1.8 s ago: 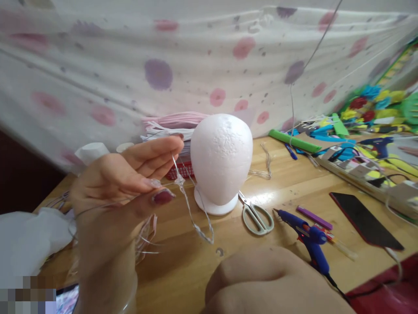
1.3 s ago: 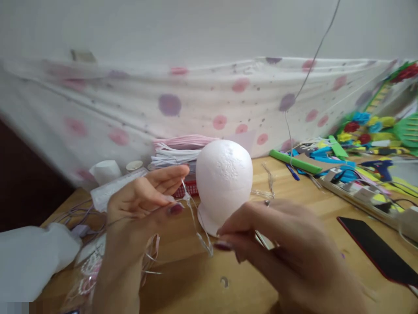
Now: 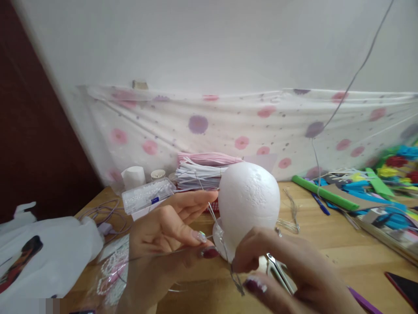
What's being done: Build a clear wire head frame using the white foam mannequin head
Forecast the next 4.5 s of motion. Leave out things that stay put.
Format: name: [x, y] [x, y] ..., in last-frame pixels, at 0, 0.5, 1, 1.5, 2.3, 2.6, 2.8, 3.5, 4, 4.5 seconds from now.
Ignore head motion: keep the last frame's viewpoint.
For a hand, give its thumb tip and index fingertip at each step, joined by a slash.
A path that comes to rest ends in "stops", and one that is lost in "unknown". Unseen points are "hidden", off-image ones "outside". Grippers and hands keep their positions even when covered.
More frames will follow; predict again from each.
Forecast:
clear silvery wire loop: [223, 244] [219, 238] [215, 234] [213, 236] [244, 263] [247, 266] [249, 270] [246, 270] [237, 259] [221, 255]
left hand: [214, 245]/[204, 251] [217, 246]/[206, 254] [215, 237]/[203, 247] [213, 242]/[200, 250] [238, 279]/[229, 264] [241, 283]/[232, 269] [243, 287]/[236, 269] [241, 296]/[233, 278] [234, 280]/[225, 272] [215, 267]/[205, 274]
right hand: [237, 270]/[238, 272] [295, 310]/[250, 215] outside/[255, 210] unknown

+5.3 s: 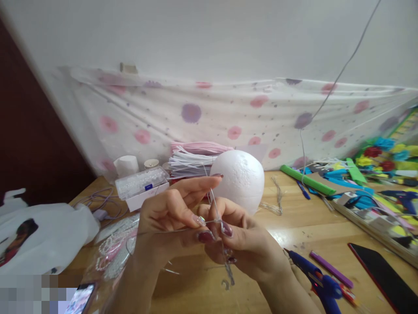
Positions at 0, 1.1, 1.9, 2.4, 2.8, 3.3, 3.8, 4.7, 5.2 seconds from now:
clear silvery wire loop: [219, 225] [213, 219] [223, 227] [219, 219] [220, 218] [222, 221] [202, 215] [174, 218] [205, 229]
left hand: [213, 238]/[203, 230] [217, 225]/[210, 227] [227, 235]/[221, 238] [218, 229]/[211, 226] [218, 227]/[210, 225] [219, 229]/[212, 228] [196, 223]/[184, 219] [173, 233]/[155, 226] [199, 240]/[188, 242]
right hand: [223, 231]/[218, 229] [216, 214]/[222, 235] [224, 208]/[233, 249] [247, 203]/[226, 240] [231, 200]/[230, 233] [244, 198]/[239, 233] [246, 224]/[258, 247] unknown

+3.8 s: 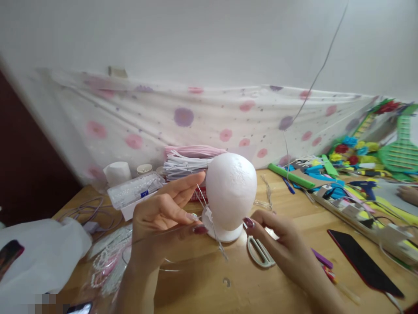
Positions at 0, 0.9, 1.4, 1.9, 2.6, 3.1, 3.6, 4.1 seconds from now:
clear silvery wire loop: [210, 220] [188, 226] [215, 233] [229, 231] [230, 235] [233, 235] [223, 232] [206, 236]
white-handled scissors: [257, 247] hidden hidden [251, 291] [253, 290] [252, 286] [272, 273] [258, 263]
left hand: [204, 228]/[195, 226] [188, 240]/[174, 236] [210, 244]/[202, 247] [227, 249]/[223, 254] [234, 250]/[227, 254] [232, 247]/[226, 252] [220, 238]/[210, 241] [203, 229]/[181, 232]

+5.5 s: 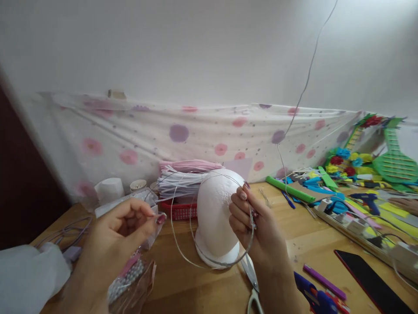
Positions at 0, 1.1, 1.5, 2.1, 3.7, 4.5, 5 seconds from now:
clear silvery wire loop: [210, 220] [186, 249] [179, 224] [137, 239] [186, 209] [155, 207] [167, 209]
left hand: [163, 219]/[150, 219] [124, 220]/[148, 242] [107, 200]/[120, 216] [96, 203]/[102, 226] [154, 214]/[155, 255] [149, 221]/[145, 254] [163, 229]/[157, 265]
right hand: [244, 188]/[246, 201] [218, 190]/[224, 207] [226, 184]/[195, 217] [170, 260]/[156, 260] [225, 213]/[201, 219] [187, 214]/[184, 236] [193, 209]/[194, 231]

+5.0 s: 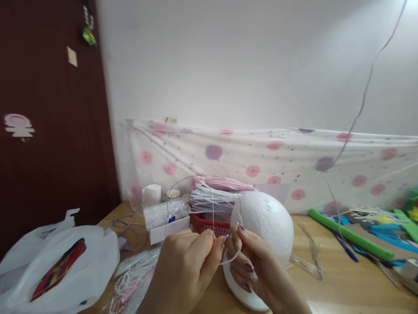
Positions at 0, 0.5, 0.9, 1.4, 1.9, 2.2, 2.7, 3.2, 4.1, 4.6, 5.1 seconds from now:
clear silvery wire loop: [214, 220] [207, 225] [220, 223] [221, 228] [219, 222] [205, 228] [193, 264] [201, 269] [205, 262] [205, 264] outside
left hand: [216, 236]/[208, 268] [212, 232]/[203, 266] [212, 217]/[209, 248] [211, 212]/[208, 232] [220, 221]/[214, 243] [166, 200]/[170, 198] [146, 217]/[149, 241] [162, 207]/[160, 230] [155, 196]/[163, 209] [137, 274]/[177, 204] outside/[201, 307]
right hand: [236, 226]/[236, 247] [236, 226]/[233, 243] [217, 244]/[214, 246] [218, 242]/[213, 246] [221, 240]/[219, 249] [226, 245]/[225, 251] [233, 242]/[234, 244] [232, 240]/[233, 240] [231, 230]/[234, 229] [231, 229]/[240, 233] [243, 310]/outside

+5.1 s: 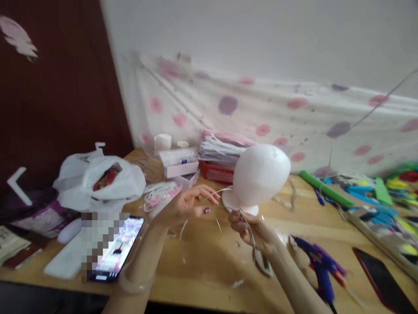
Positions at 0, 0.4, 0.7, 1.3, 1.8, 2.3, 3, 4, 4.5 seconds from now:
clear silvery wire loop: [219, 222] [209, 264] [212, 264] [214, 264] [211, 257] [209, 253] [209, 236] [214, 236] [212, 237]
left hand: [210, 209]/[215, 204] [219, 254]/[225, 247] [219, 260]/[227, 236] [201, 293]/[195, 242] [191, 275]/[191, 260] [190, 270]/[190, 256] [194, 225]/[193, 218] [194, 253]/[194, 254] [191, 249]/[192, 248]
right hand: [240, 213]/[240, 218] [236, 236]/[234, 233] [237, 233]/[234, 236] [234, 229]/[234, 232] [233, 227]/[233, 231] [234, 225]/[233, 228] [240, 236]/[239, 240] [237, 237]/[235, 240] [236, 239]/[235, 243]

